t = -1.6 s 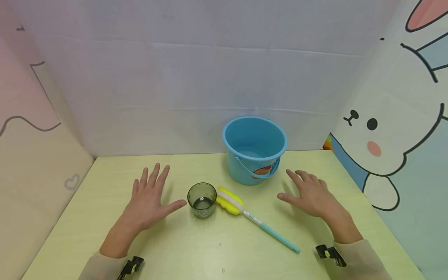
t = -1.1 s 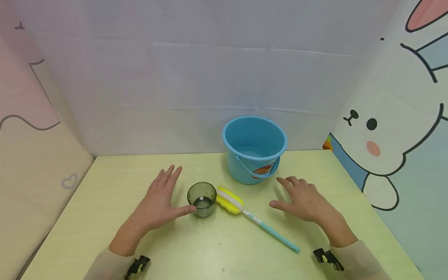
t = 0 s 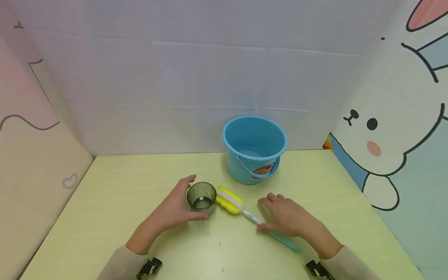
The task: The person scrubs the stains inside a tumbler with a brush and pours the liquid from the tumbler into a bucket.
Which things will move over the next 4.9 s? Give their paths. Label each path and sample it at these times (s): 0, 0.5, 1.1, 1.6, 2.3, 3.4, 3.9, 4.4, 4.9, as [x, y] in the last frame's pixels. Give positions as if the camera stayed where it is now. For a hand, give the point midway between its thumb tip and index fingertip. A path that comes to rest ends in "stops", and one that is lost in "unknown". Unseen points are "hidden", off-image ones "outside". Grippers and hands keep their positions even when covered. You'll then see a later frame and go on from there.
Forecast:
smoky green glass tumbler: [202, 199] [202, 199] [202, 199] [202, 199] [202, 199] [203, 199] [206, 199] [209, 201] [213, 202]
yellow sponge brush with blue handle: [252, 218] [252, 217] [253, 214] [254, 211] [257, 199] [265, 187] [262, 185] [258, 181] [254, 180]
left hand: [201, 195] [202, 198] [202, 199] [203, 200] [201, 199] [203, 200] [206, 201] [209, 202] [213, 203]
right hand: [258, 217] [256, 223] [258, 222] [261, 218] [264, 202] [273, 193] [270, 189] [267, 184] [262, 178]

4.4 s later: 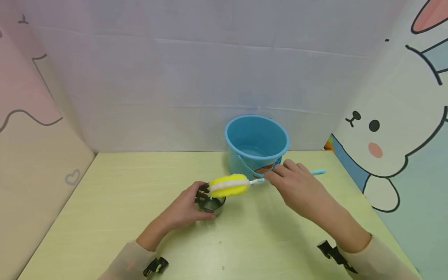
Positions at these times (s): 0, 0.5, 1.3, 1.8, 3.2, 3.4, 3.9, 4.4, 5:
smoky green glass tumbler: [211, 199] [214, 201] [219, 202] [223, 202] stops
yellow sponge brush with blue handle: [260, 180] [256, 179] [250, 178] [243, 180] [236, 183] stops
left hand: [210, 200] [214, 202] [219, 204] [222, 204] stops
right hand: [269, 183] [265, 177] [256, 178] [249, 179] [242, 183] [242, 184] [243, 184] [243, 182] [244, 179]

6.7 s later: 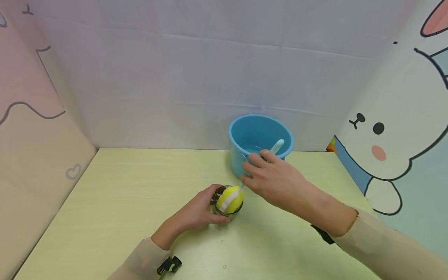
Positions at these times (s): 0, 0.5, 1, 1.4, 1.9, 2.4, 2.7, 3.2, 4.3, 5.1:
yellow sponge brush with blue handle: [245, 182] [246, 179] [247, 177] [251, 178] [253, 179] [253, 180] [254, 181] [250, 180] [252, 175] [259, 176]
right hand: [251, 182] [251, 179] [254, 178] [257, 179] [259, 179] [260, 180] [261, 181] [259, 180] [257, 177] [265, 178]

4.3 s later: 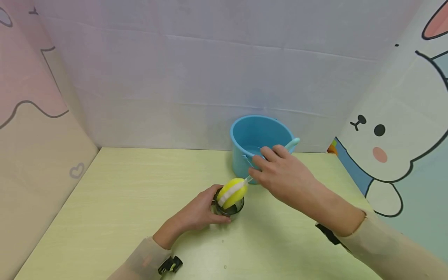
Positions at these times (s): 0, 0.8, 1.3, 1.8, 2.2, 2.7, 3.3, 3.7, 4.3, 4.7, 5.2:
yellow sponge brush with blue handle: [253, 175] [259, 175] [262, 178] [261, 180] [258, 179] [254, 178] [252, 175] [253, 174] [256, 172] [261, 172] [265, 173]
right hand: [258, 177] [266, 178] [268, 178] [267, 181] [264, 181] [259, 180] [259, 176] [259, 175] [263, 173] [267, 173] [273, 173]

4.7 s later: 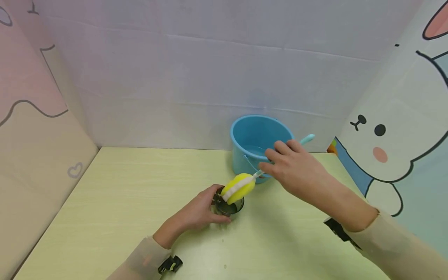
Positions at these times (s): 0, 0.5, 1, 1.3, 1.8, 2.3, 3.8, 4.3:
yellow sponge brush with blue handle: [262, 171] [267, 173] [268, 174] [269, 176] [268, 178] [264, 181] [258, 174] [266, 174]

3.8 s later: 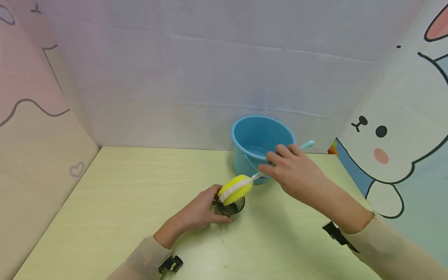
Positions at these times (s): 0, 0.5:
right hand: [265, 174] [277, 171]

